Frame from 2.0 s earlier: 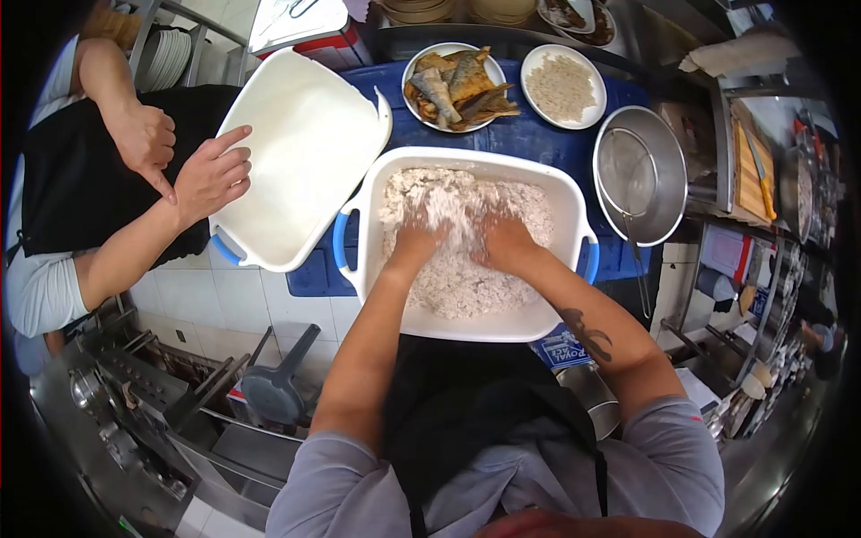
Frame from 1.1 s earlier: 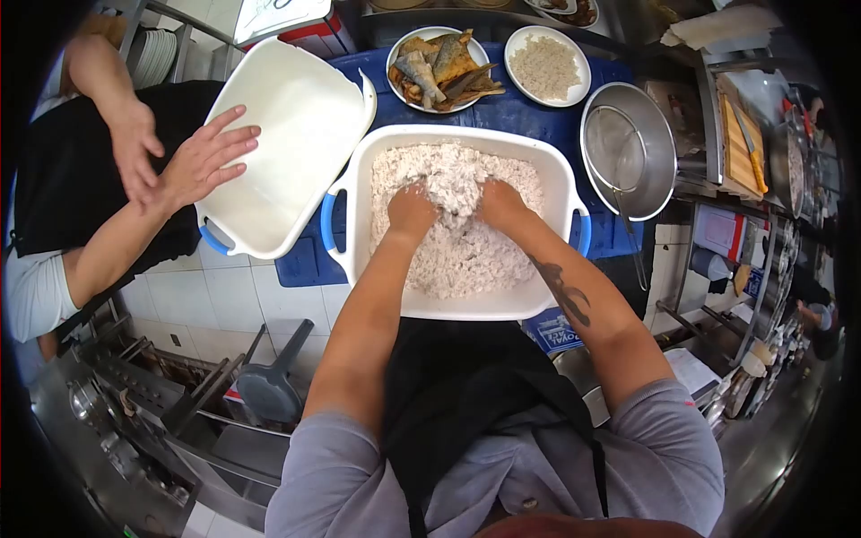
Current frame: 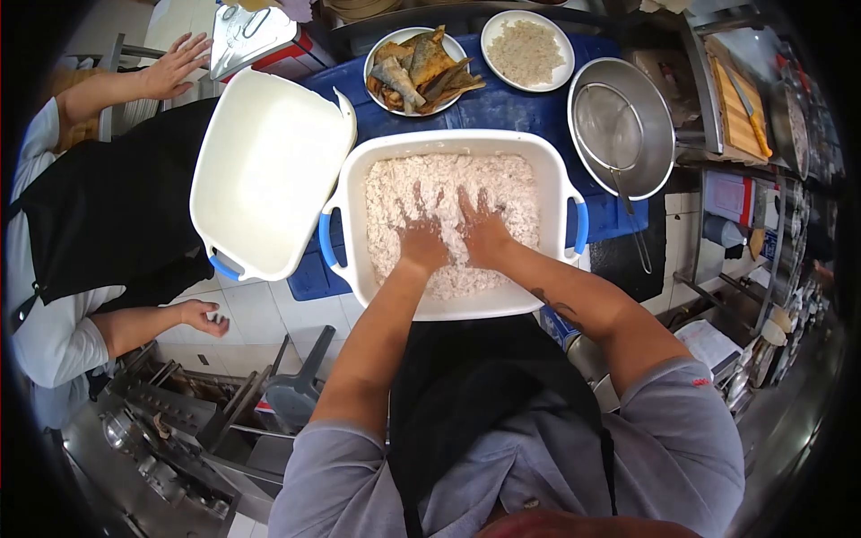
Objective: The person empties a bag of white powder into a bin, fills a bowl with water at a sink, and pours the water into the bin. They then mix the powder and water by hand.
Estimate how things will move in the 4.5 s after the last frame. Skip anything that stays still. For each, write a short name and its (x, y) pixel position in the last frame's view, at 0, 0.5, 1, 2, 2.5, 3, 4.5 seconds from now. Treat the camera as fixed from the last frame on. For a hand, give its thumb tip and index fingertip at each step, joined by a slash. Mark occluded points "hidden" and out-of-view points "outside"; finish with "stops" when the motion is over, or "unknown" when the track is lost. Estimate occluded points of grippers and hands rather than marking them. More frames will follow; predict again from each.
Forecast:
left hand: (457, 245)/(449, 200) (430, 193)/(424, 191) (440, 269)/(394, 235) (453, 243)/(446, 227) (454, 250)/(427, 230) (465, 240)/(458, 192) (448, 232)/(458, 211)
right hand: (470, 253)/(460, 222) (455, 195)/(463, 185) (501, 265)/(509, 225) (484, 249)/(482, 230) (494, 247)/(491, 236) (474, 246)/(467, 200) (481, 247)/(471, 211)

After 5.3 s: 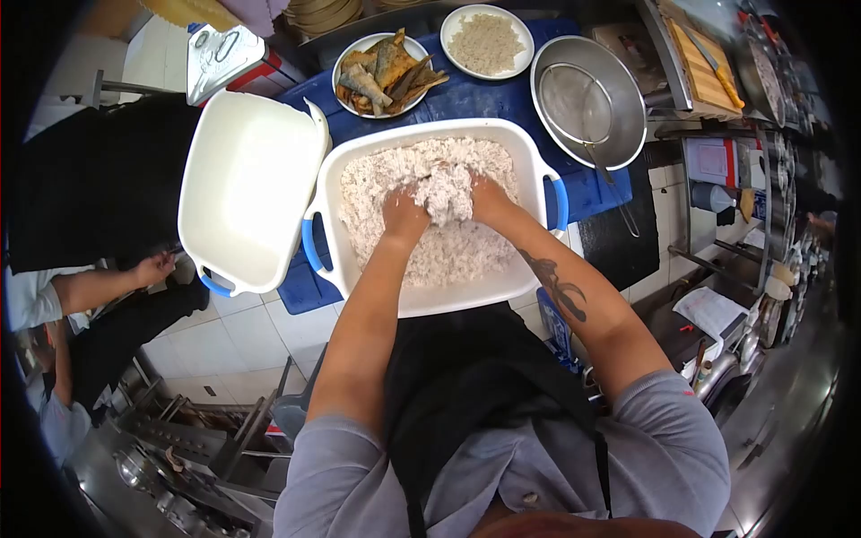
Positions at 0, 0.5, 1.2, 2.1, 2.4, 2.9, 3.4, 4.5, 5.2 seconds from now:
pale crumbly flour mixture: (430, 208) (428, 210) (430, 208) (429, 212) (426, 215) (429, 205) (421, 215) (414, 214) (423, 216)
left hand: (426, 207)/(417, 186) (414, 231)/(389, 224) (424, 229)/(418, 219) (413, 243)/(392, 230) (439, 252)/(408, 205) (415, 221)/(409, 218) (419, 244)/(401, 227) (416, 244)/(375, 206) (405, 241)/(398, 224)
right hand: (461, 201)/(461, 172) (462, 212)/(476, 202) (451, 218)/(442, 199) (459, 236)/(449, 231) (451, 256)/(437, 201) (447, 219)/(446, 218) (444, 231)/(421, 205) (436, 235)/(407, 213) (456, 247)/(426, 220)

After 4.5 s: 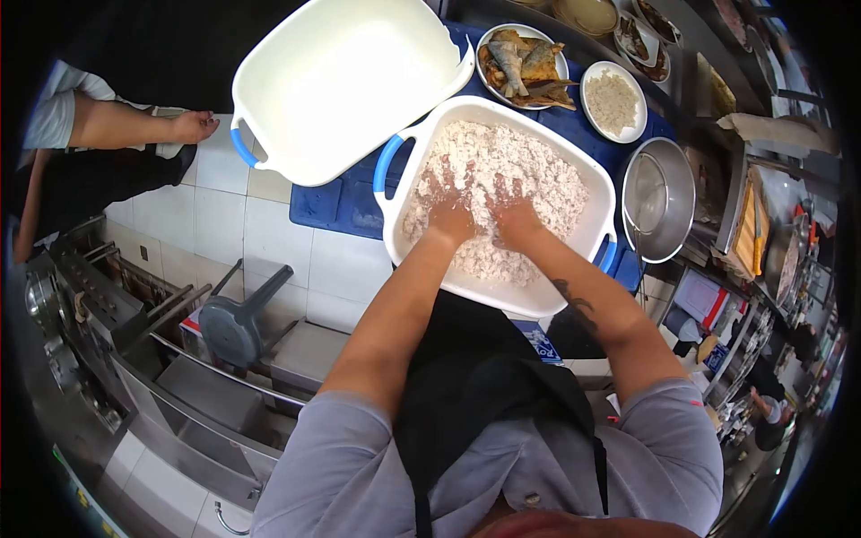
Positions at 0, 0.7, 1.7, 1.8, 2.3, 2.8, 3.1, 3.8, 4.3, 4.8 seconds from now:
pale crumbly flour mixture: (495, 199) (502, 206) (506, 223) (509, 225) (505, 218) (505, 219) (508, 223) (536, 242) (523, 229) (513, 229)
left hand: (479, 226)/(466, 171) (472, 218)/(471, 199) (490, 210)/(487, 194) (501, 211)/(493, 195) (490, 212)/(490, 192) (490, 221)/(477, 208) (479, 215)/(468, 200) (462, 182)/(460, 168) (460, 199)/(454, 172) (486, 213)/(476, 194)
right hand: (502, 228)/(488, 195) (515, 249)/(504, 211) (545, 255)/(542, 243) (546, 253)/(544, 245) (536, 242)/(538, 219) (539, 250)/(539, 229) (551, 241)/(547, 235) (602, 276)/(590, 279) (594, 274)/(594, 288) (612, 270)/(609, 281)

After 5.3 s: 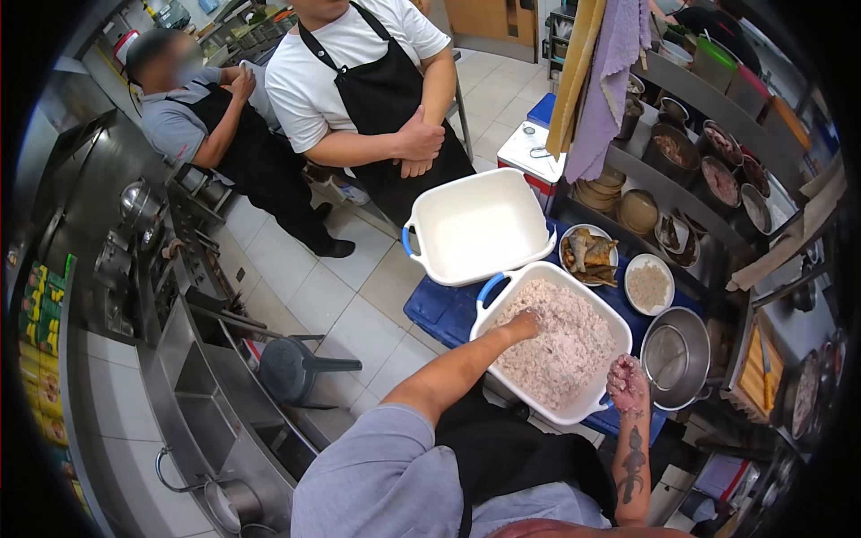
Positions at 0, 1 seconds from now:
right hand: (626, 357)/(622, 364) (548, 336)/(549, 333)

